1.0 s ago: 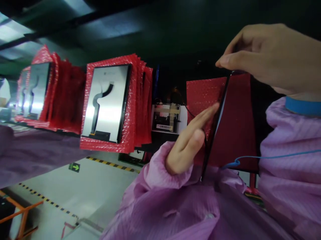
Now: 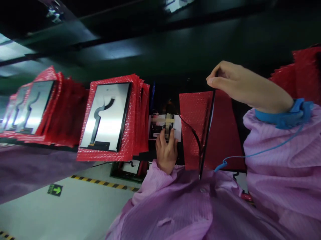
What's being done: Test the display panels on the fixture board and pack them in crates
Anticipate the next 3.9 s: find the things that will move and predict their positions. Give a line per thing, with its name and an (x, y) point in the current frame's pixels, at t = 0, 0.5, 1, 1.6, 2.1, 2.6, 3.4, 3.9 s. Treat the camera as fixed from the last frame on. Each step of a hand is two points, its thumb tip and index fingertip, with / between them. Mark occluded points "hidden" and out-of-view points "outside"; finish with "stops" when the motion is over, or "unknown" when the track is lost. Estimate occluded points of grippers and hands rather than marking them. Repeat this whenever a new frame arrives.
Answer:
tablet display panel with ribbon cable: (207, 133) (232, 134) (207, 124) (204, 122) (200, 122) (197, 121) (196, 121) (100, 119)
orange test flex cable: (178, 117) (178, 117) (178, 117) (179, 112) (179, 116) (181, 119) (181, 120) (169, 98)
left hand: (176, 139)/(173, 129) (186, 149)/(188, 135) (178, 138)/(184, 130) (183, 112)/(186, 110) (178, 120)/(182, 117) (179, 120)/(178, 126) (178, 118)/(177, 124) (199, 148)/(195, 127)
right hand: (207, 80)/(208, 82) (247, 95)/(253, 70) (221, 99)/(223, 92) (187, 120)/(185, 105) (181, 119)/(187, 124) (184, 122)/(185, 124) (181, 120)/(186, 124) (228, 88)/(230, 88)

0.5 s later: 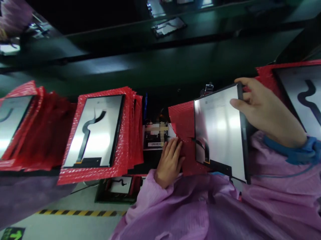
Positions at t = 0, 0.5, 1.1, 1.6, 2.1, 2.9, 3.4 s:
tablet display panel with ribbon cable: (221, 132) (199, 127) (197, 126) (193, 126) (190, 125) (190, 126) (95, 131)
orange test flex cable: (172, 124) (172, 124) (172, 120) (172, 123) (175, 126) (174, 127) (162, 107)
left hand: (182, 155)/(183, 141) (174, 144)/(179, 136) (176, 119)/(178, 117) (172, 126)/(176, 123) (173, 127)/(172, 133) (172, 125)/(171, 131) (194, 152)/(189, 132)
right hand: (229, 100)/(230, 81) (209, 105)/(209, 99) (180, 126)/(177, 112) (175, 126)/(181, 130) (178, 128)/(179, 130) (175, 127)/(180, 130) (213, 95)/(215, 95)

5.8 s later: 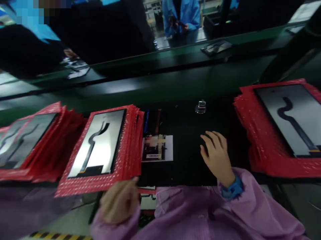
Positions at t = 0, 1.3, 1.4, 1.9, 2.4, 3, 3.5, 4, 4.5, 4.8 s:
tablet display panel with ribbon cable: (292, 120) (285, 135) (275, 139) (202, 146) (194, 144) (193, 143) (193, 143) (188, 142) stops
red bubble wrap sleeve: (266, 127) (244, 132) (232, 132) (180, 146) (172, 149) stops
orange test flex cable: (159, 121) (159, 121) (159, 121) (159, 121) (159, 121) (157, 124) (156, 115) (156, 117) (159, 119) (162, 124)
right hand: (204, 146)/(200, 137) (251, 172)/(244, 168) (241, 180)/(236, 175) (207, 172)/(209, 154) (197, 168)/(201, 142) (186, 154)/(187, 131) (184, 152)/(185, 130) (184, 151)/(182, 131) (187, 145)/(194, 123) (186, 130)/(180, 130)

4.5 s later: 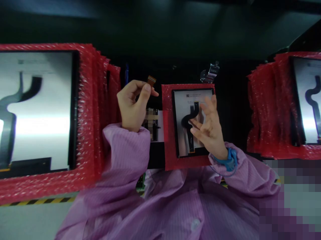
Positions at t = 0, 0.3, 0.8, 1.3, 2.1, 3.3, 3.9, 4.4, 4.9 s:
orange test flex cable: (150, 83) (157, 93) (162, 111) (165, 114) (166, 115) (166, 115) (167, 116) (155, 114) (155, 114)
left hand: (148, 84)/(153, 91) (156, 90)/(159, 93) (166, 111)/(166, 115) (167, 115)/(166, 119) (168, 116)/(167, 120) (169, 117)/(167, 119) (171, 118)/(169, 119) (150, 138)/(152, 131) (154, 139)/(157, 128)
right hand: (192, 126)/(206, 97) (194, 107)/(182, 104) (174, 123)/(182, 127) (174, 123)/(179, 127) (174, 119)/(177, 124) (174, 120)/(176, 124) (172, 120)/(175, 124) (187, 112)/(175, 114) (202, 106)/(187, 104)

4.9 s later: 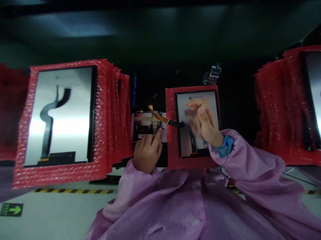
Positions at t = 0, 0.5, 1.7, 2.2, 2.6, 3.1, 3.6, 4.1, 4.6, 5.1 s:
tablet display panel with ribbon cable: (198, 124) (203, 124) (163, 135) (158, 131) (171, 117) (174, 119) (169, 118) (171, 121) (171, 118) (171, 117)
clear protective film: hidden hidden hidden hidden hidden hidden hidden (174, 117) (168, 124) (156, 138)
left hand: (159, 139)/(161, 129) (184, 155)/(190, 142) (140, 130)/(140, 109) (131, 127)/(127, 106) (133, 125)/(150, 113) (140, 122)/(162, 113) (136, 124)/(166, 113) (137, 127)/(154, 117) (138, 122)/(167, 112) (147, 121)/(168, 110)
right hand: (201, 108)/(187, 106) (221, 140)/(220, 126) (162, 198)/(158, 147) (179, 143)/(182, 124) (190, 150)/(207, 119) (157, 142)/(156, 91) (172, 137)/(169, 122) (219, 71)/(214, 80) unknown

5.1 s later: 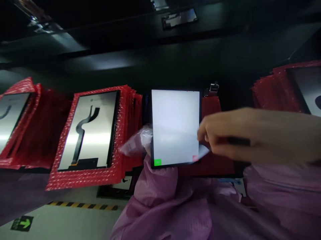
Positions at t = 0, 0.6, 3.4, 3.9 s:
tablet display panel with ribbon cable: (176, 127) (175, 126) (181, 124) (201, 131)
clear protective film: (163, 143) (186, 120) hidden hidden
left hand: (155, 132)/(173, 122) (152, 131)/(164, 121) (158, 129)/(171, 126) (178, 143)/(177, 134)
right hand: (209, 144)/(214, 152) (185, 97)/(196, 104) (182, 87)/(184, 77) (199, 90)/(201, 82)

